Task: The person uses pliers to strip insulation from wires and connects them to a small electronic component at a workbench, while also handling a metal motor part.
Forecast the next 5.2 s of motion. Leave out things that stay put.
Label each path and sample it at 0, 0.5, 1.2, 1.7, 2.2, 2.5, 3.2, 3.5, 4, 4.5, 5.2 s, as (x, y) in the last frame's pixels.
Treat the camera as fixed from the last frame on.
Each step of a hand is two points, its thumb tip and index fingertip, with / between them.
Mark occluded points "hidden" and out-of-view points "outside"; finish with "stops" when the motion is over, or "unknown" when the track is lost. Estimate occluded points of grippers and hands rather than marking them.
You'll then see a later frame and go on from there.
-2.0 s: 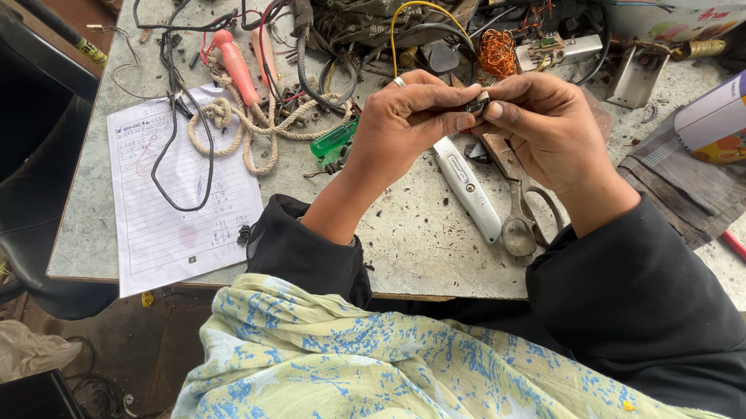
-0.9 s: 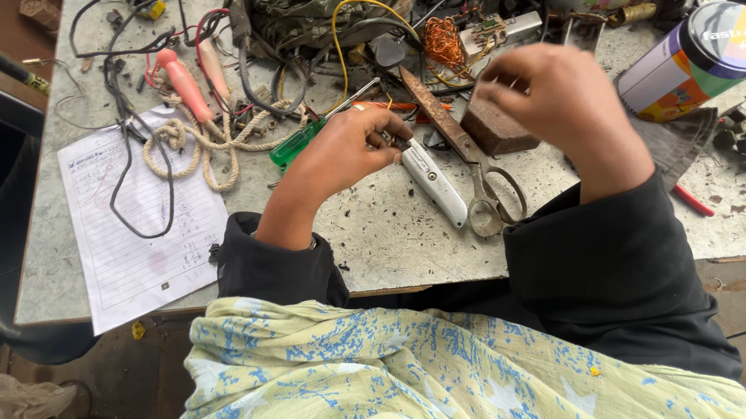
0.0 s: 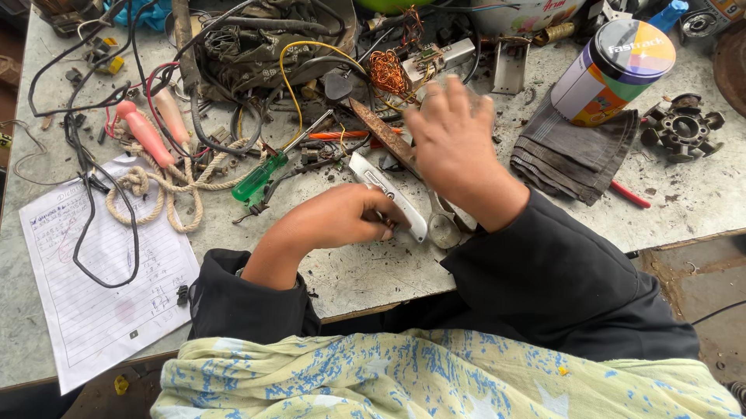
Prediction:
small black copper-coil component: (385, 221) (401, 178) (379, 162) (376, 176) (374, 174) (380, 182) stops
rusty hexagonal iron weight: (456, 105) (465, 74) (460, 74) (458, 80) (459, 81) (459, 84) (440, 73) (387, 121) (367, 131) (365, 140) (372, 150)
silver utility knife: (389, 194) (407, 155) (397, 143) stops
large rusty scissors: (404, 155) (420, 131) (432, 139) stops
left hand: (385, 237)/(402, 223) (409, 189)/(424, 167) (383, 177)/(394, 159) (386, 193)/(389, 168) (389, 189)/(380, 162) (383, 171)/(379, 147) (374, 153)/(358, 104) (398, 184)/(361, 94) (415, 181)/(356, 86) (399, 192)/(361, 94) (385, 173)/(369, 127)
right hand: (420, 144)/(409, 105) (435, 109)/(420, 72) (429, 109)/(452, 43) (427, 116)/(453, 51) (430, 112)/(452, 52) (430, 109)/(455, 49) (430, 74)/(439, 17) (386, 130)/(385, 61) (368, 160)/(372, 89) (362, 169)/(372, 99) (372, 141)/(363, 104)

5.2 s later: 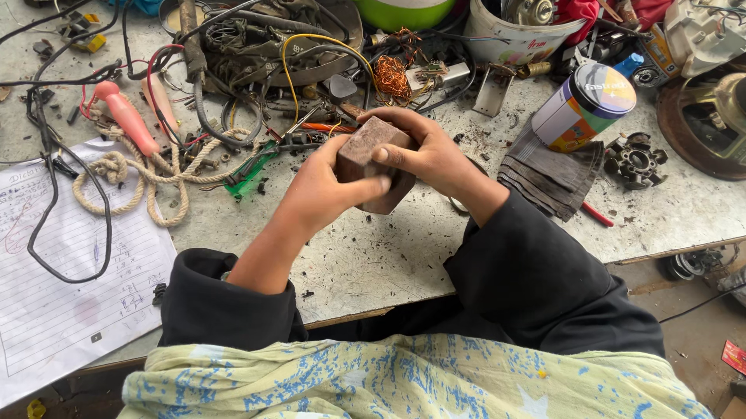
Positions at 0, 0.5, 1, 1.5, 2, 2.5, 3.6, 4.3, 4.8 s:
small black copper-coil component: (371, 199) (371, 199) (371, 199) (371, 199) (371, 199) (448, 220) (362, 176) (371, 155) (372, 152)
rusty hexagonal iron weight: (377, 165) (367, 161) (362, 171) (428, 122) (632, 79) (555, 51) (472, 80) (471, 98) (464, 104)
left hand: (385, 189)/(368, 145) (397, 191)/(372, 131) (376, 197)/(360, 149) (376, 160)/(356, 106) (422, 190)/(426, 162) (448, 224)/(464, 204) (361, 188)/(361, 170) (374, 169)/(373, 148) (375, 164)/(374, 145)
right hand: (376, 157)/(365, 121) (387, 192)/(396, 122) (362, 204)/(378, 143) (436, 138)/(469, 88) (712, 62)/(675, 53) (630, 40)/(575, 4) (455, 83)/(496, 49) (460, 100)/(494, 74) (449, 109)/(483, 78)

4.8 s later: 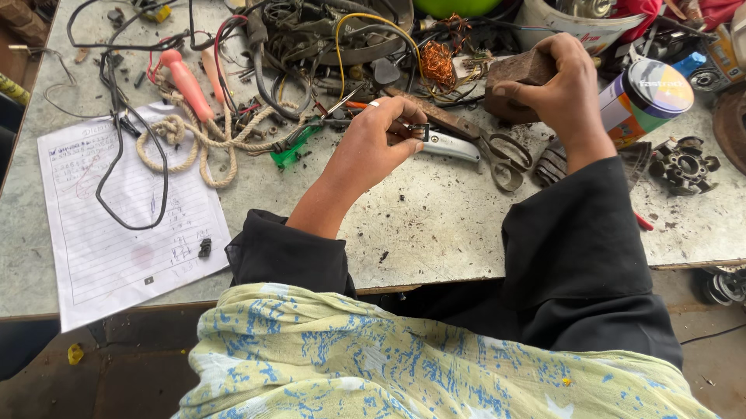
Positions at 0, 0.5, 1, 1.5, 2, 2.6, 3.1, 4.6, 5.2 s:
small black copper-coil component: (416, 133) (420, 122) (422, 120) (423, 122) (415, 114) (413, 114) (418, 117) stops
rusty hexagonal iron weight: (521, 86) (512, 91) (540, 118) (540, 118) (519, 128) (538, 102) (544, 88) (550, 88) (550, 88)
left hand: (421, 144)/(422, 123) (424, 139)/(421, 111) (427, 138)/(425, 113) (424, 133)/(422, 111) (418, 127)/(413, 107) (417, 127)/(412, 109) (420, 128)/(415, 106) (422, 132)/(425, 102) (416, 128)/(419, 103)
right hand: (501, 94)/(542, 63) (452, 102)/(475, 62) (436, 131)/(434, 122) (451, 135)/(460, 102) (478, 169)/(497, 89) (504, 118)/(518, 56) (524, 58)/(549, 32) (429, 132)/(431, 113) (429, 132)/(433, 116)

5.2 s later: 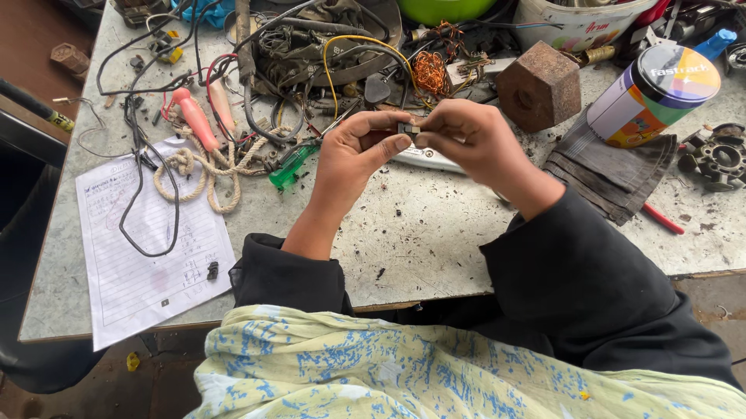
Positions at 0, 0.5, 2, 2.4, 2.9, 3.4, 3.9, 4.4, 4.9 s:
left hand: (405, 140)/(407, 115) (400, 130)/(405, 101) (410, 140)/(411, 113) (413, 141)/(410, 109) (420, 146)/(412, 116) (414, 144)/(410, 114) (412, 143)/(409, 117) (415, 139)/(397, 119) (422, 143)/(417, 109)
right hand: (420, 141)/(423, 125) (420, 136)/(420, 124) (426, 126)/(413, 117) (432, 120)/(414, 116) (422, 133)/(418, 118) (422, 132)/(418, 117) (428, 136)/(431, 125) (431, 130)/(435, 124) (429, 119)/(421, 97)

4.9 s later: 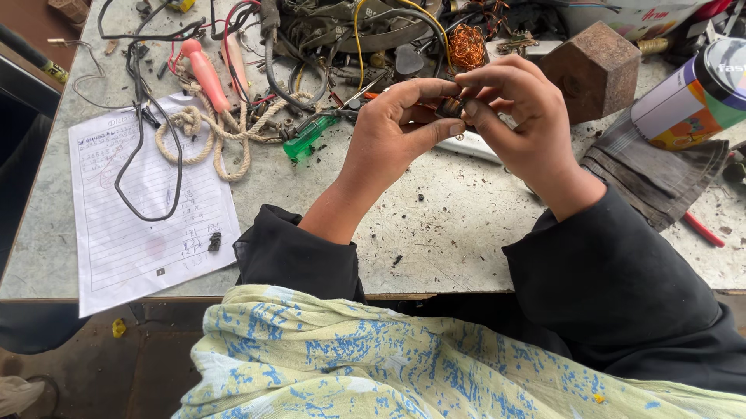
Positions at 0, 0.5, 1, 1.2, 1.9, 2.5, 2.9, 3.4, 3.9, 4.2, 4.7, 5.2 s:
small black copper-coil component: (451, 107) (457, 99) (455, 104) (459, 99) (446, 92) (396, 70) (486, 169) hidden hidden hidden (366, 103) (397, 98)
green-handled screwdriver: (311, 135) (311, 135) (311, 135) (311, 135) (311, 135) (311, 135) (311, 135) (329, 155) (343, 170) (351, 174) (382, 184) (382, 184)
left hand: (460, 129)/(457, 91) (442, 111)/(453, 78) (437, 103)/(449, 87) (440, 102)/(450, 88) (434, 98)/(441, 80) (400, 77)/(407, 55) (495, 184)/(500, 166) (374, 124)/(344, 131) (354, 138)/(326, 122) (359, 130)/(337, 127) (381, 110)/(381, 93) (410, 107)/(414, 87)
right hand: (469, 104)/(464, 79) (473, 99)/(466, 79) (453, 126)/(461, 77) (460, 115)/(462, 80) (460, 115)/(461, 75) (476, 100)/(474, 77) (480, 98)/(481, 77) (477, 100)/(477, 80) (467, 108)/(470, 82) (460, 111)/(465, 91) (463, 109)/(466, 88) (706, 176)/(722, 165)

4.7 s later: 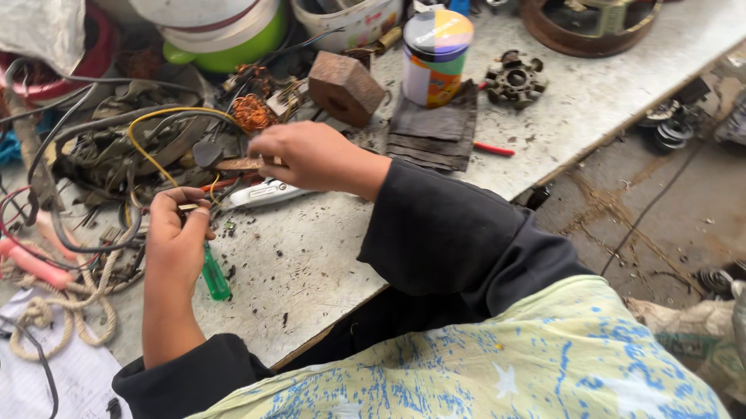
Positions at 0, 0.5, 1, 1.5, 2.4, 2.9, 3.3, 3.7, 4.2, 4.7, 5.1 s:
small black copper-coil component: (189, 208) (204, 193) (198, 186) hidden hidden (480, 350) (467, 377) (450, 374) (401, 360) (414, 350) (417, 345)
red and yellow handled pliers: (493, 149) (493, 149) (482, 107) (624, 118) (539, 330) (565, 348) (528, 412) outside (494, 417) (485, 410) (489, 406)
folded dark grey cloth: (432, 130) (432, 130) (430, 112) (444, 138) (444, 138) (444, 138) hidden hidden hidden hidden hidden
left hand: (206, 206)/(199, 192) (219, 194)/(214, 177) (211, 185)/(210, 169) (229, 182)/(228, 180) (480, 332)/(485, 325) (493, 353)/(481, 321) (486, 378)/(485, 349) (461, 372)/(463, 358) (410, 369)/(394, 324) (417, 370)/(405, 330) (419, 366)/(405, 338)
right hand: (263, 172)/(256, 156) (465, 121)/(470, 108) (495, 109)/(496, 107) (644, 118)/(640, 117) (631, 406)/(524, 320) (573, 336)/(511, 317) outside outside outside outside outside

